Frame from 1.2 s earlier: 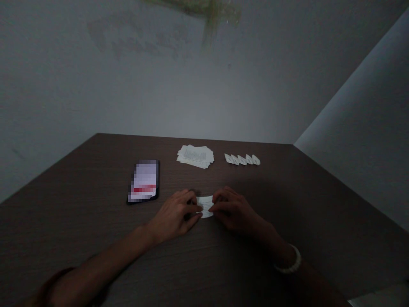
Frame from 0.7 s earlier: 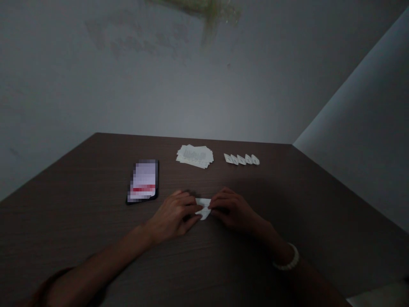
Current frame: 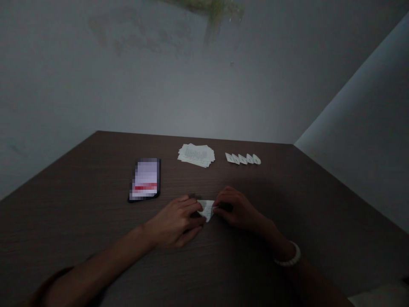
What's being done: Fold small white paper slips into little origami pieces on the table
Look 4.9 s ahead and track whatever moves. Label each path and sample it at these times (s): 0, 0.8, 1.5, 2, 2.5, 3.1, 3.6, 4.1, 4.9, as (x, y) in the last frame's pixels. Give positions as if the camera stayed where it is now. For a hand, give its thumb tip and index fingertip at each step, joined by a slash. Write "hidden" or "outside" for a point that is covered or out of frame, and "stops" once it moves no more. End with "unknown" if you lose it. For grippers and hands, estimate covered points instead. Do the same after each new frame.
left hand: (199, 228)/(204, 226) (198, 218)/(195, 219) (204, 231)/(206, 224) (206, 231)/(205, 225) (204, 234)/(207, 223) (204, 233)/(207, 224) (199, 231)/(207, 225) (199, 231)/(208, 222) (200, 231)/(209, 222)
right hand: (215, 212)/(213, 209) (219, 212)/(213, 216) (213, 210)/(213, 205) (212, 207)/(214, 205) (212, 207)/(214, 205) (212, 206)/(214, 204) (211, 207)/(214, 204) (210, 206)/(214, 206) (215, 202)/(217, 200)

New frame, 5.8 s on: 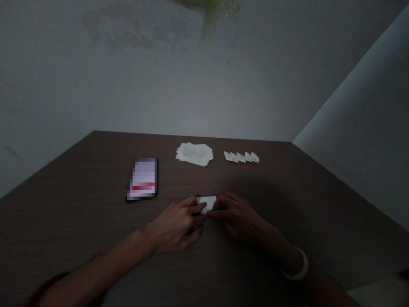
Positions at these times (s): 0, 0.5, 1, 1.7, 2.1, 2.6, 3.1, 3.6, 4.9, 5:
left hand: (200, 229)/(204, 224) (201, 229)/(207, 224) (201, 230)/(208, 224) (202, 230)/(207, 225) (201, 230)/(207, 225) (200, 226)/(203, 227) (199, 207)/(202, 209) (199, 208)/(201, 198) stops
right hand: (221, 219)/(207, 218) (220, 214)/(210, 213) (226, 207)/(218, 205) (223, 209)/(216, 208) (222, 207)/(216, 209) (213, 207)/(214, 204) (210, 208)/(209, 204) (210, 209)/(207, 199) (209, 208)/(204, 197) (209, 208)/(204, 197)

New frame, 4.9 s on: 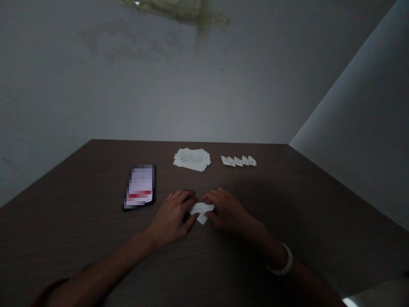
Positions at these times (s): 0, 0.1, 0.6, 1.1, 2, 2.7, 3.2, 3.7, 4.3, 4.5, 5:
left hand: (197, 214)/(200, 205) (197, 214)/(200, 205) (196, 214)/(199, 206) (195, 213)/(198, 212) (199, 210)/(198, 210) (198, 210)/(199, 212) (196, 210)/(198, 215) (197, 212)/(198, 217) (193, 218)/(199, 216) (191, 219)/(196, 216) (188, 220)/(189, 221)
right hand: (208, 214)/(202, 204) (208, 214)/(202, 204) (207, 215)/(204, 205) (207, 213)/(203, 210) (205, 209)/(206, 205) (204, 209)/(205, 208) (205, 210)/(205, 212) (208, 211)/(206, 214) (206, 215)/(208, 215) (205, 213)/(208, 215) (205, 216)/(203, 214)

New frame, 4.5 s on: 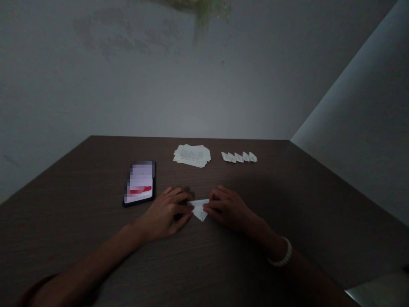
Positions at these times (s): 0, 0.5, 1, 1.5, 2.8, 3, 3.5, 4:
left hand: (191, 214)/(197, 212) (189, 216)/(190, 217) (189, 217)/(194, 214) (189, 216)/(193, 215) (190, 219)/(204, 210) stops
right hand: (206, 209)/(209, 210) (206, 212)/(203, 210) (210, 211)/(194, 210) (218, 209)/(207, 210) (214, 214)/(207, 212) (213, 215)/(204, 211) (215, 213)/(209, 210) (219, 210)/(217, 212)

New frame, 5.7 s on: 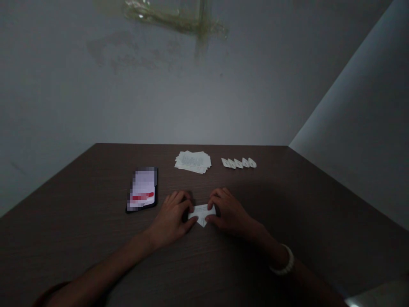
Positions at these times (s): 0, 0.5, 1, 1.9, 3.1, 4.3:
left hand: (195, 217)/(192, 213) (195, 217)/(192, 214) (189, 207)/(192, 206) (195, 217)/(195, 219) (196, 216)/(194, 219) (194, 211)/(192, 215)
right hand: (208, 220)/(210, 209) (209, 219)/(209, 210) (212, 206)/(211, 211) (211, 217)/(210, 217) (208, 214)/(212, 216) (206, 212)/(207, 207)

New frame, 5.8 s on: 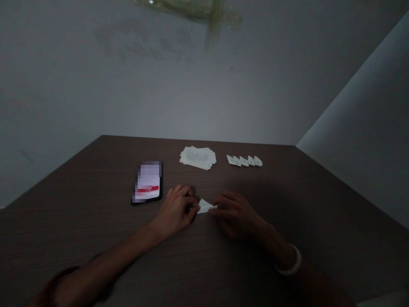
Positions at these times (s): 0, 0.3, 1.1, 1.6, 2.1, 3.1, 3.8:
left hand: (197, 207)/(197, 209) (196, 204)/(196, 204) (195, 214)/(202, 214) (185, 211)/(186, 216) (188, 212)/(186, 218) (192, 211)/(188, 215) (193, 211)/(193, 209)
right hand: (222, 219)/(210, 214) (220, 224)/(208, 219) (217, 221)/(208, 219) (217, 221)/(209, 219) (215, 223)/(199, 214) (213, 213)/(213, 206) (212, 211)/(213, 211)

